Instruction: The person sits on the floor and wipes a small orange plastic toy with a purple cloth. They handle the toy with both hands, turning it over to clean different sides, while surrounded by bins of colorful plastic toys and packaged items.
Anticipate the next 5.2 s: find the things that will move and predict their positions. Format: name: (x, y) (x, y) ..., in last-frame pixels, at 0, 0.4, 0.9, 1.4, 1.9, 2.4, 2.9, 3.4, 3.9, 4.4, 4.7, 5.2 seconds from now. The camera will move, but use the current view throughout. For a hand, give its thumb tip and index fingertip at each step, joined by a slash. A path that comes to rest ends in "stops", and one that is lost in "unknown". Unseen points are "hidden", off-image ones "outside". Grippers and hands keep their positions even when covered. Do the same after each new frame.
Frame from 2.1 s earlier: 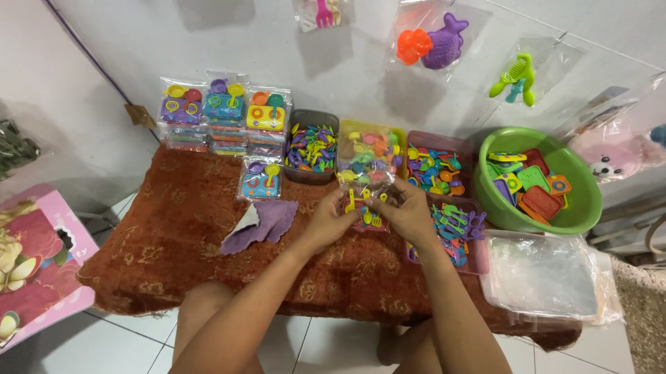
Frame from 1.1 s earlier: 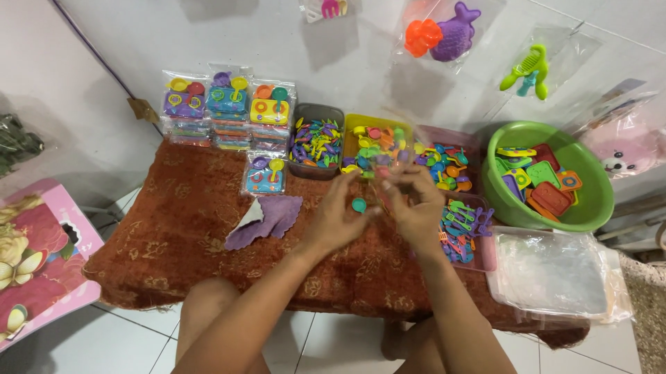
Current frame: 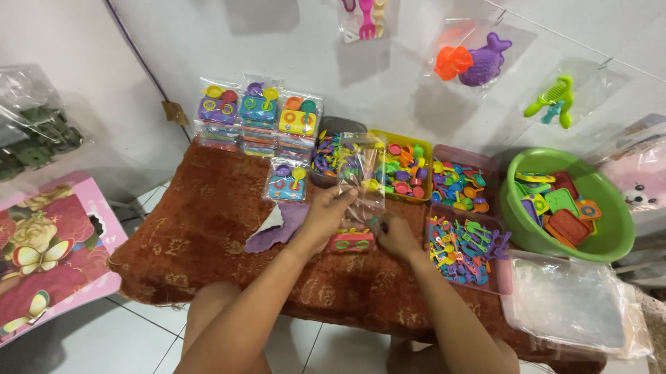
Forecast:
clear plastic bag with red toy stove: (358, 197) (373, 214) (387, 226) (385, 229) (383, 229) (381, 230) (382, 231) (388, 222) (395, 218) (402, 220) (401, 217) (395, 205)
teal toy frying pan: (375, 223) (404, 191) (431, 178) (419, 187) (412, 196) (405, 203) (399, 208) (392, 214) (406, 206) (422, 200) (397, 220) (384, 218)
left hand: (357, 192)/(360, 191) (374, 210)/(378, 214) (386, 230)/(388, 231) (386, 231)/(387, 233) (389, 230)/(389, 231) (390, 232)/(392, 229) (391, 232)/(394, 223) (390, 227)/(390, 221) (397, 240)/(398, 220) (391, 253)/(398, 234) (390, 250)/(397, 232) (395, 234)/(394, 214)
right hand: (377, 231)/(376, 226) (403, 198)/(405, 185) (456, 177)/(431, 176) (410, 203)/(419, 186) (408, 203)/(416, 197) (405, 200)/(409, 193) (402, 197)/(405, 198) (396, 210)/(411, 178) (407, 199)/(414, 188) (427, 192)/(430, 183) (418, 195)/(420, 185) (400, 213)/(400, 199)

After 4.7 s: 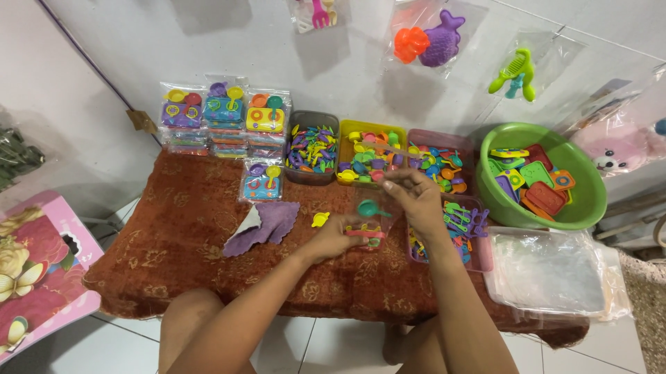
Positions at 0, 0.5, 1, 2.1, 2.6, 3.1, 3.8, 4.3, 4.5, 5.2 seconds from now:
clear plastic bag with red toy stove: (373, 206) (365, 194) (339, 168) (337, 172) (339, 173) (338, 172) (324, 160) (334, 163) (327, 160) (387, 215)
teal toy frying pan: (368, 209) (355, 209) (342, 192) (346, 190) (345, 188) (345, 187) (334, 179) (340, 187) (336, 185) (380, 242)
yellow toy pot: (321, 219) (321, 219) (321, 219) (321, 219) (321, 219) (321, 219) (321, 219) (321, 228) (321, 232) (458, 161)
left hand: (366, 239)/(372, 221) (368, 223)/(367, 204) (349, 207)/(345, 187) (336, 191)/(340, 183) (336, 195)/(341, 187) (331, 183)/(337, 181) (325, 178)/(326, 177) (328, 180)/(330, 173) (327, 177)/(327, 171) (367, 230)/(373, 223)
right hand: (384, 183)/(386, 172) (369, 202)/(369, 187) (368, 199)/(373, 181) (371, 194)/(365, 184) (369, 197)/(363, 188) (364, 202)/(362, 188) (364, 211)/(360, 201) (310, 227)/(306, 218) (316, 238)/(313, 228) (482, 165)/(453, 153)

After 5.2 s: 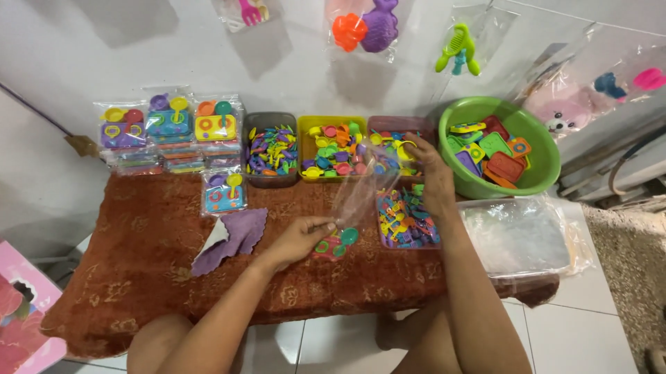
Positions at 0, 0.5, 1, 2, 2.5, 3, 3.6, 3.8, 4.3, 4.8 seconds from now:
clear plastic bag with red toy stove: (351, 210) (355, 224) (350, 227) (340, 205) (337, 203) (334, 203) (335, 202) (334, 200) (335, 192) (324, 180)
teal toy frying pan: (349, 237) (351, 248) (354, 251) (348, 222) (345, 220) (344, 219) (346, 217) (345, 216) (346, 213) (337, 204)
yellow toy pot: (405, 149) (392, 178) (378, 191) (346, 202) (336, 205) (332, 206) (326, 207) (326, 212) (324, 212) (312, 205)
left hand: (334, 227)/(340, 219) (339, 237)/(346, 228) (344, 251)/(350, 230) (338, 226)/(336, 198) (338, 224)/(334, 198) (338, 224)/(334, 201) (340, 220)/(334, 201) (342, 224)/(338, 202) (334, 210)/(334, 198) (310, 188)/(326, 186)
right hand: (431, 148)/(406, 139) (389, 183)/(391, 178) (381, 183)/(386, 179) (345, 214)/(355, 177) (341, 203)/(342, 190) (342, 196)/(344, 188) (335, 199)/(339, 192) (337, 195)/(337, 187) (340, 188)/(346, 188) (339, 186)/(344, 183)

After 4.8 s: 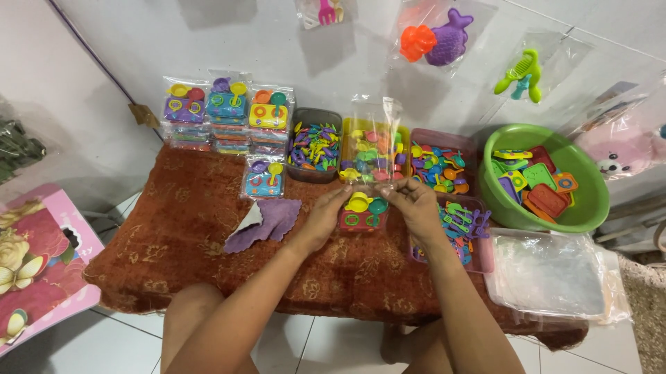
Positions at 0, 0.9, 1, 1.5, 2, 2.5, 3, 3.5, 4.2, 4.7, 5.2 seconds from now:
clear plastic bag with red toy stove: (368, 182) (355, 178) (354, 178) (348, 182) (354, 184) (349, 187) (344, 191) (347, 200) (351, 203) (311, 207) (237, 174)
teal toy frying pan: (378, 207) (359, 207) (358, 208) (355, 208) (364, 212) (358, 207) (355, 206) (360, 206) (367, 194) (325, 191) (244, 162)
yellow toy pot: (358, 203) (339, 201) (338, 202) (333, 204) (342, 209) (337, 201) (334, 199) (339, 202) (343, 193) (300, 193) (227, 161)
left hand: (355, 187)/(370, 188) (348, 181)/(356, 179) (350, 185)/(353, 178) (344, 184)/(347, 175) (353, 190)/(352, 178) (342, 180)/(342, 173) (348, 186)/(341, 167) (344, 187)/(338, 185) (352, 200)/(342, 175) (334, 195)/(323, 173) (235, 173)/(223, 162)
right hand: (381, 190)/(386, 187) (382, 186)/(386, 183) (381, 188)/(386, 185) (386, 186)/(392, 178) (389, 186)/(399, 182) (382, 186)/(388, 179) (378, 190)/(387, 179) (382, 191)/(385, 187) (381, 194)/(392, 174) (379, 192)/(389, 169) (409, 183)/(418, 161)

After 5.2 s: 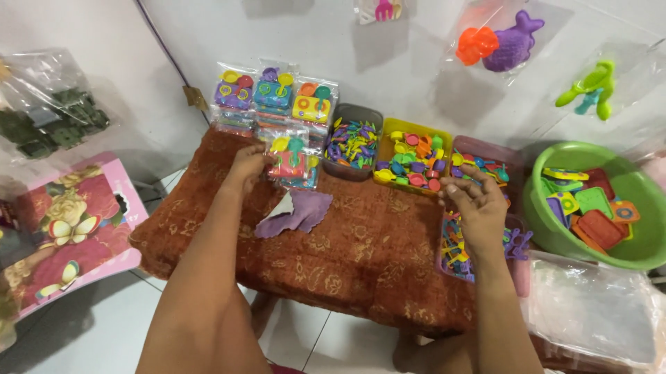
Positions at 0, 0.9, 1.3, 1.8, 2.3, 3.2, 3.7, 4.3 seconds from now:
clear plastic bag with red toy stove: (288, 158) (300, 166) (305, 160) (292, 162) stops
teal toy frying pan: (296, 146) (310, 157) (310, 156) (305, 153) stops
yellow toy pot: (280, 144) (295, 153) (298, 152) (289, 148) stops
purple and white cloth: (295, 212) (295, 212) (295, 212) (295, 212) (256, 220) (274, 214) (304, 193) (373, 168)
orange toy stove: (624, 212) (624, 212) (624, 212) (624, 212) (624, 212) (508, 149) (503, 155) (377, 175)
left hand: (275, 160)/(265, 148) (299, 161)/(288, 151) (329, 176)/(283, 138) (326, 177)/(285, 131) (303, 236)/(287, 228) (227, 210)/(231, 226) (257, 191)/(262, 193) (351, 172)/(367, 180)
right hand: (451, 188)/(464, 167) (438, 189)/(451, 167) (435, 192)/(450, 169) (434, 190)/(451, 168) (389, 177)/(403, 154) (468, 186)/(477, 184) (505, 146)/(511, 145) (376, 201)/(374, 192)

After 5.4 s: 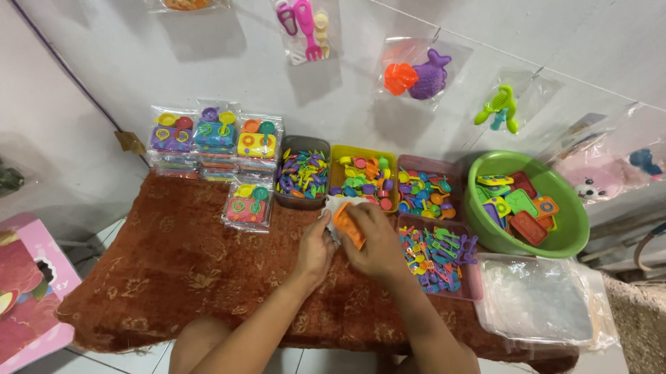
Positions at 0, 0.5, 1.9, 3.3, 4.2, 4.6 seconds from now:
purple and white cloth: (333, 215) (351, 232) (336, 226) (338, 214) (339, 208) (347, 209)
orange toy stove: (349, 224) (371, 213) (348, 215) (343, 217) (350, 204) (341, 206)
left hand: (332, 207)/(339, 215) (356, 216)/(347, 201) (325, 196)/(348, 204) (344, 217)/(337, 202) (357, 222)/(347, 181) (342, 199)/(339, 178)
right hand: (341, 235)/(345, 209) (361, 224)/(357, 213) (341, 234)/(351, 192) (354, 212)/(358, 209) (353, 211)/(346, 196) (334, 233)/(345, 191)

